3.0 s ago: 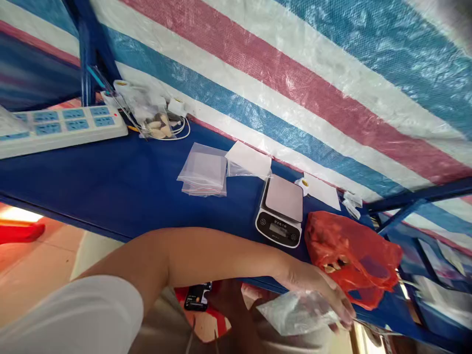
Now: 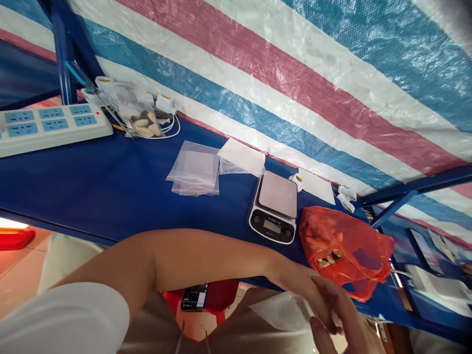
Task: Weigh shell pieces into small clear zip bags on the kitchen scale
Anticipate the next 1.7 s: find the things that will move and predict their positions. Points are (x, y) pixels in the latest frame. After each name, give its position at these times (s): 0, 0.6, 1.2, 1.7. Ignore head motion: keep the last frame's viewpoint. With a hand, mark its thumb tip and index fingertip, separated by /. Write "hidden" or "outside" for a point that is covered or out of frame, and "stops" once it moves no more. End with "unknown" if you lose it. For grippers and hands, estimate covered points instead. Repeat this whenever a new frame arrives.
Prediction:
left hand: (332, 341)/(343, 331) (323, 352)/(349, 343) (337, 332)/(348, 316) (327, 337)/(346, 324)

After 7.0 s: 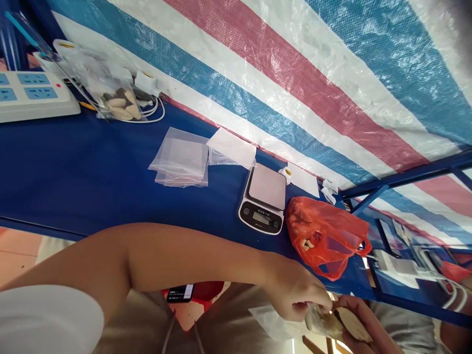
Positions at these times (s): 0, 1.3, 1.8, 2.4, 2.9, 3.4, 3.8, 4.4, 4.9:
clear zip bag: (289, 322) (282, 318) (307, 332) (304, 204) (273, 188) stops
handful of beige and dark shell pieces: hidden hidden hidden (368, 235) (302, 215) (313, 231) (308, 240) (293, 196) (279, 195)
left hand: (304, 309)/(323, 318) (315, 319)/(307, 317) (340, 342)/(326, 330) (344, 191)/(353, 187) (224, 163)/(231, 163) (217, 161)/(223, 159) (235, 151)/(241, 153) (238, 155)/(244, 158) (235, 152)/(239, 153)

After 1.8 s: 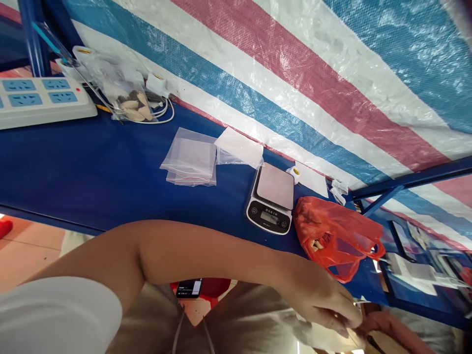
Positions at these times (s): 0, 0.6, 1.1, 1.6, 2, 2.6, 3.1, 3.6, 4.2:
clear zip bag: (317, 332) (314, 204) (281, 188) stops
handful of beige and dark shell pieces: hidden (382, 236) (311, 214) (322, 231) (317, 240) (302, 195) (287, 194) stops
left hand: (352, 344)/(337, 331) (357, 191)/(367, 187) (232, 162)/(238, 162) (224, 160)/(231, 158) (242, 150)/(249, 152) (246, 154)/(252, 157) (243, 151)/(247, 152) (243, 153)/(237, 162) (241, 153)/(240, 159)

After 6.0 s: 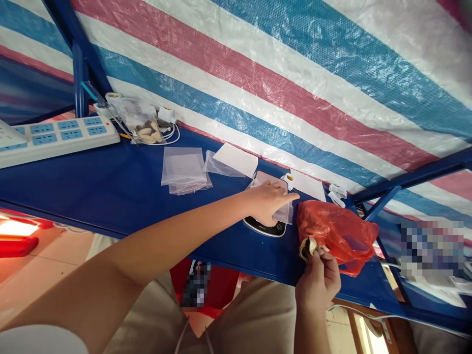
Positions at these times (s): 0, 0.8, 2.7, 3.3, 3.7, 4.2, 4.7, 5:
clear zip bag: (276, 200) (277, 218) (305, 261) (301, 261) (300, 263) (298, 267) (308, 272) (294, 256)
handful of beige and dark shell pieces: (308, 248) (310, 240) (322, 254) (305, 252) (302, 261) (300, 271) (297, 282) (276, 258)
left hand: (277, 220)/(299, 198) (285, 230)/(300, 217) (325, 304)/(335, 245) (317, 294)/(337, 247) (311, 299)/(338, 246) (305, 298)/(337, 250) (299, 257)/(298, 248) (300, 239)/(305, 239)
right hand: (314, 250)/(317, 254) (316, 236)/(310, 232) (329, 262)/(336, 249) (317, 265)/(316, 255) (319, 266)/(317, 259) (312, 279)/(299, 266) (341, 263)/(333, 263) (316, 261)/(313, 247)

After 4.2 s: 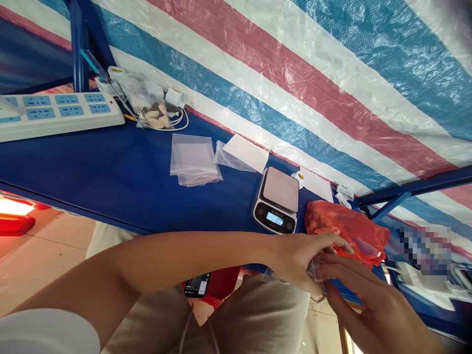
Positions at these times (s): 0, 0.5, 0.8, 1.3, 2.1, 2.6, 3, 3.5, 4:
clear zip bag: (313, 269) (325, 277) (311, 259) (327, 254) (331, 258) (300, 193) (295, 194) stops
handful of beige and dark shell pieces: (320, 276) (317, 287) (294, 261) (309, 265) (307, 264) (294, 193) (288, 188) stops
left hand: (324, 303)/(356, 256) (317, 261)/(317, 252) (317, 242)/(323, 242) (326, 273)/(322, 247) (334, 266)/(320, 253) (276, 152)/(272, 147) (259, 145)/(252, 151) (263, 150)/(247, 157) (269, 150)/(247, 158)
right hand: (328, 283)/(313, 269) (359, 269)/(349, 268) (332, 265)/(327, 250) (345, 245)/(341, 240) (354, 243)/(348, 242) (335, 200)/(334, 209) (317, 230)/(313, 244) (303, 235)/(313, 262) (314, 238)/(316, 269)

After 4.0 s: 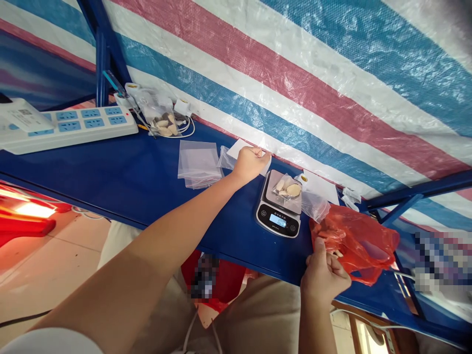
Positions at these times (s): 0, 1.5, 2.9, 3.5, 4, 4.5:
left hand: (271, 153)/(250, 161) (259, 158)/(261, 158) (273, 152)/(249, 162) (265, 157)/(249, 164) (264, 161)/(258, 161) (263, 162)/(260, 160)
right hand: (318, 240)/(321, 271) (312, 246)/(309, 250) (317, 242)/(325, 275) (309, 240)/(312, 266) (320, 219)/(338, 222) (321, 198)/(329, 197)

